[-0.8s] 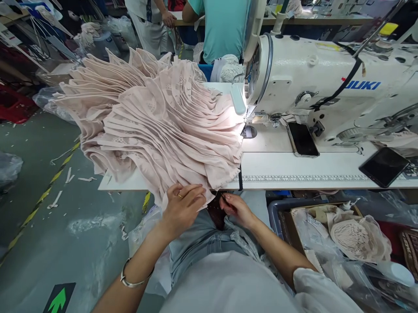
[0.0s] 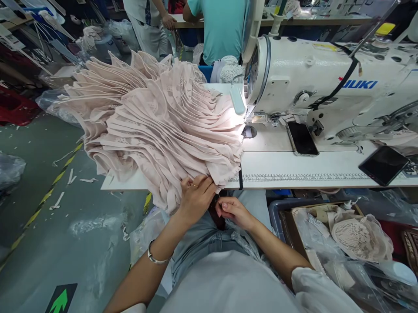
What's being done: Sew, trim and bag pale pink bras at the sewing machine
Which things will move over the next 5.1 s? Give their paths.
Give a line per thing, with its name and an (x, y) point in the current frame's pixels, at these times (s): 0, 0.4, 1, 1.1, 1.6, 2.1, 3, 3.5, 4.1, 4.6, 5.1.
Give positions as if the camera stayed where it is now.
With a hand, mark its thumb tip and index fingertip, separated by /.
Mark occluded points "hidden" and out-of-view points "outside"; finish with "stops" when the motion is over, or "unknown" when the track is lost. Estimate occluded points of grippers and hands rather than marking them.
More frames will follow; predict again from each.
small black thread snips: (217, 201) (219, 202) (196, 213) (196, 213) (212, 204) (201, 213) (218, 199) (225, 197) (228, 199) (219, 196) (216, 197)
left hand: (214, 186)/(214, 187) (187, 201)/(198, 202) (182, 210)/(189, 211) (182, 210)/(188, 211) (183, 199)/(190, 204) (185, 201)/(185, 210) (197, 196)/(204, 196) (206, 195)/(208, 201) (213, 186)/(218, 186) (211, 192)/(216, 191) (201, 198)/(202, 206)
right hand: (221, 204)/(220, 215) (222, 200)/(220, 213) (198, 212)/(200, 225) (197, 211)/(200, 225) (212, 203)/(212, 217) (204, 208)/(202, 225) (220, 198)/(219, 211) (226, 196)/(223, 210) (232, 196)/(228, 211) (222, 201)/(224, 214) (221, 195)/(220, 209)

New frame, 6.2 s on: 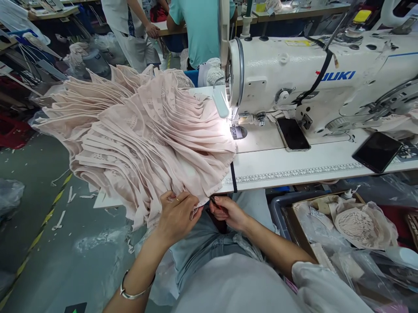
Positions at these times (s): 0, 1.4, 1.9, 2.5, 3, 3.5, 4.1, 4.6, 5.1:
left hand: (198, 202)/(197, 204) (195, 198)/(198, 199) (200, 197)/(201, 199) (197, 199)/(200, 201) (195, 203)/(195, 208) (203, 196)/(202, 200) (199, 201)/(199, 204) (199, 200)/(199, 204) (202, 197)/(206, 192)

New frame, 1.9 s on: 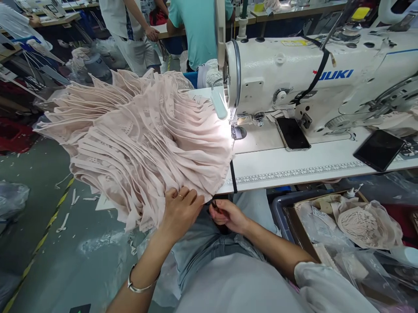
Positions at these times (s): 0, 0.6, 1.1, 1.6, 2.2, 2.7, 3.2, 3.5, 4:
left hand: (200, 198)/(201, 200) (197, 200)/(200, 202) (195, 204)/(196, 209) (203, 197)/(203, 201) (200, 202)/(200, 205) (200, 201)/(200, 205) (202, 198)/(206, 193) (202, 197)/(202, 199) (201, 196)/(208, 194)
right hand: (214, 202)/(214, 217) (210, 205)/(213, 218) (214, 199)/(214, 214) (218, 198)/(216, 213) (211, 200)/(211, 215) (213, 198)/(212, 213) (213, 198)/(214, 214) (220, 195)/(217, 212) (219, 198)/(218, 213)

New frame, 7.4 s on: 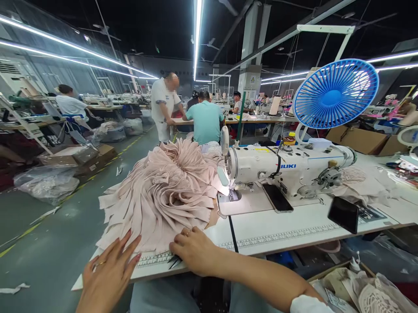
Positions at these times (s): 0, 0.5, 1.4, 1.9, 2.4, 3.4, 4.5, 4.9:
stack of pale pink bra pieces: (165, 193) (165, 193) (163, 197) (161, 198) (161, 197) (157, 204) stops
small black thread snips: (174, 260) (200, 261) (133, 258) (145, 248) (147, 258) (164, 258) (179, 262) (201, 242)
left hand: (131, 257)/(137, 241) (84, 272)/(89, 262) (119, 250)/(116, 262) (113, 259)/(110, 253) (128, 264)/(136, 258) (142, 274)/(152, 258) (163, 270)/(168, 264) (171, 273)/(181, 259)
right hand: (178, 257)/(173, 250) (208, 253)/(199, 263) (132, 260)/(137, 247) (142, 249)/(149, 241) (144, 264)/(149, 252) (163, 262)/(168, 249) (178, 269)/(182, 256) (202, 247)/(204, 237)

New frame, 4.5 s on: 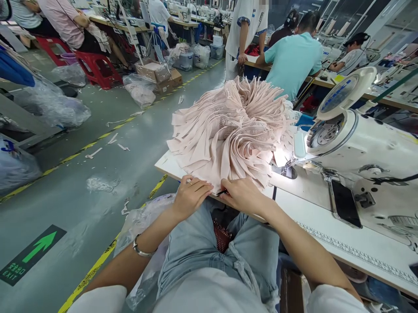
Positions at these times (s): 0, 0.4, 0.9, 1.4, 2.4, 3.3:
small black thread snips: (221, 192) (244, 190) (248, 194) (259, 194) (258, 192) (272, 179)
left hand: (210, 189)/(214, 188) (215, 195)/(226, 192) (228, 197)/(239, 191) (237, 198)/(241, 196) (246, 192)/(244, 195) (257, 180)/(263, 174)
right hand: (220, 196)/(224, 189) (244, 194)/(247, 188) (250, 196)/(252, 193) (259, 198)/(262, 193) (259, 195)/(261, 193) (276, 182)/(276, 182)

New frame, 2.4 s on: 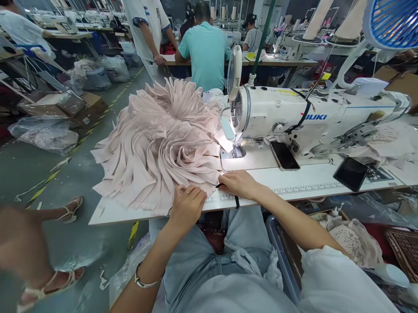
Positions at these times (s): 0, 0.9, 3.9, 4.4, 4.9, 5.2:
stack of pale pink bra pieces: (163, 150) (166, 150) (146, 160) (168, 156) (154, 168) (156, 165)
small black thread snips: (219, 184) (227, 166) hidden hidden (166, 144) (130, 216)
left hand: (205, 194)/(205, 197) (214, 175)/(216, 167) unknown
right hand: (221, 187)/(223, 184) (230, 167)/(231, 167) (159, 156)/(163, 165) (162, 143)/(159, 143) (172, 149)/(161, 138) (135, 203)/(124, 206)

